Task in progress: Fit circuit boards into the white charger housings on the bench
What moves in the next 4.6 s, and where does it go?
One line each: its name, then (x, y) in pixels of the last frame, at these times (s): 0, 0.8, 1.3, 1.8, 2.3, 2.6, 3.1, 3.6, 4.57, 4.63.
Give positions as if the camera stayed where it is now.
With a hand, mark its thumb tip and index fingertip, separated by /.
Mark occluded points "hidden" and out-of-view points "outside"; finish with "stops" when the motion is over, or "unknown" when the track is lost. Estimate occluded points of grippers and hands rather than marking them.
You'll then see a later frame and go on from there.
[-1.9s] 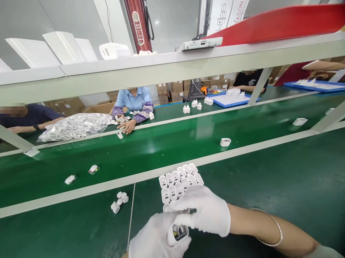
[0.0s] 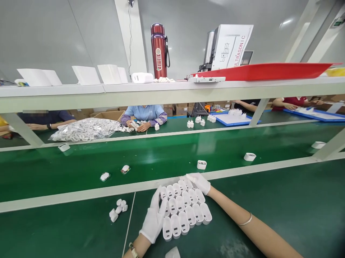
white charger housing: (167, 228) (162, 231) (151, 230) (149, 238) (151, 232) (151, 231) (149, 231) (160, 240) stops
circuit board with white pad: (126, 169) (126, 169) (140, 180) (162, 225) (158, 231) (157, 230) (153, 231) (161, 241) stops
left hand: (163, 198)/(161, 186) (164, 244)/(163, 235) (155, 244)/(157, 242) (158, 225)/(159, 219) (153, 221)/(148, 201) (149, 221)/(148, 203) (149, 223)/(144, 199) (172, 249)/(171, 206) (172, 251)/(157, 198) (169, 248)/(154, 196)
right hand: (185, 174)/(186, 183) (130, 167)/(130, 162) (146, 181)/(145, 172) (167, 238)/(164, 219) (162, 251)/(165, 247) (162, 246)/(163, 246) outside/(151, 225) (171, 226)/(161, 230) (162, 253)/(161, 252) outside/(159, 247)

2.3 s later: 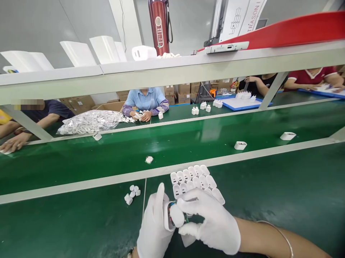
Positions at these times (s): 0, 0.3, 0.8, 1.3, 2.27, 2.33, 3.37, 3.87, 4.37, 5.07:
white charger housing: (169, 216) (169, 214) (167, 214) (180, 223) (179, 223) (179, 221) (217, 151) stops
white charger housing: (177, 191) (177, 191) (177, 191) (177, 191) (177, 191) (177, 191) (169, 194) (164, 202) (167, 207) (173, 212)
circuit board with white pad: (177, 215) (176, 214) (170, 213) (179, 223) (178, 222) (178, 220) hidden hidden hidden hidden
circuit board with white pad: (149, 160) (149, 160) (149, 160) (149, 160) (149, 160) (149, 160) (166, 185) (177, 202) (180, 207) (184, 214)
left hand: (167, 204)/(162, 187) (163, 204)/(162, 188) (164, 206)/(157, 185) (188, 228)/(184, 190) (188, 229)/(169, 183) (185, 226)/(166, 182) (169, 202)/(174, 190) (168, 210)/(164, 188) (170, 217)/(165, 191) (173, 223)/(172, 193)
right hand: (180, 230)/(183, 227) (180, 226)/(182, 227) (171, 250)/(166, 208) (186, 208)/(177, 212) (180, 231)/(178, 230) (179, 239)/(175, 226) unknown

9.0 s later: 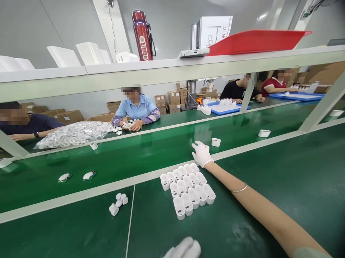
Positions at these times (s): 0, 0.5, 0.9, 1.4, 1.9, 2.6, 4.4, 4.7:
circuit board with white pad: (89, 176) (89, 176) (89, 176) (89, 176) (89, 176) (89, 176) (98, 185) (86, 190)
right hand: (191, 151)/(192, 144) (193, 151)/(194, 145) (193, 151)/(194, 145) (193, 152)/(194, 146) (193, 152)/(195, 146) (192, 152)/(194, 146) (146, 160)/(149, 159) (154, 158)/(154, 156)

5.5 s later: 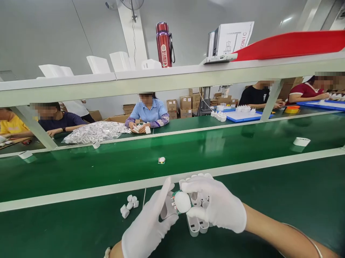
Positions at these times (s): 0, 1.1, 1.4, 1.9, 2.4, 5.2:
white charger housing: (169, 206) (170, 226) (170, 228) (169, 232) (170, 236) (256, 154)
white charger housing: (193, 224) hidden hidden hidden hidden (172, 232)
circuit board with white pad: (182, 202) (178, 216) (176, 221) (175, 229) (172, 231) hidden
circuit board with white pad: (162, 160) (162, 160) (162, 160) (162, 160) (162, 160) (200, 151)
left hand: (168, 213)/(168, 181) (169, 223)/(170, 194) (171, 223)/(169, 193) (168, 226)/(162, 192) (175, 225)/(172, 203) (170, 223)/(175, 205)
right hand: (189, 212)/(181, 191) (187, 226)/(187, 227) (185, 234)/(183, 224) (181, 238)/(184, 237) (176, 225)/(176, 223) (198, 153)/(198, 147)

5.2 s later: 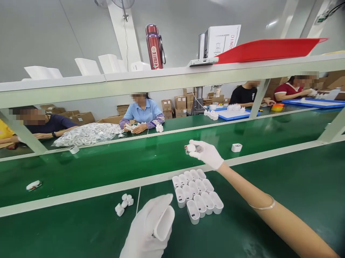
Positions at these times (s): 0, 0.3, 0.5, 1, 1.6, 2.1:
white charger housing: (164, 223) (159, 223) (158, 227) (158, 225) (162, 223) (158, 219)
circuit board with white pad: (190, 148) (171, 218) (169, 221) (169, 222) (169, 223) (160, 217)
left hand: (162, 215)/(167, 199) (155, 213)/(150, 187) (152, 214)/(148, 191) (155, 212)/(154, 194) (155, 211)/(151, 195) (153, 206)/(154, 186)
right hand: (189, 150)/(189, 145) (172, 242)/(176, 221) (170, 244)/(180, 233) (171, 240)/(176, 234) (177, 237)/(177, 228) (174, 227)/(158, 207)

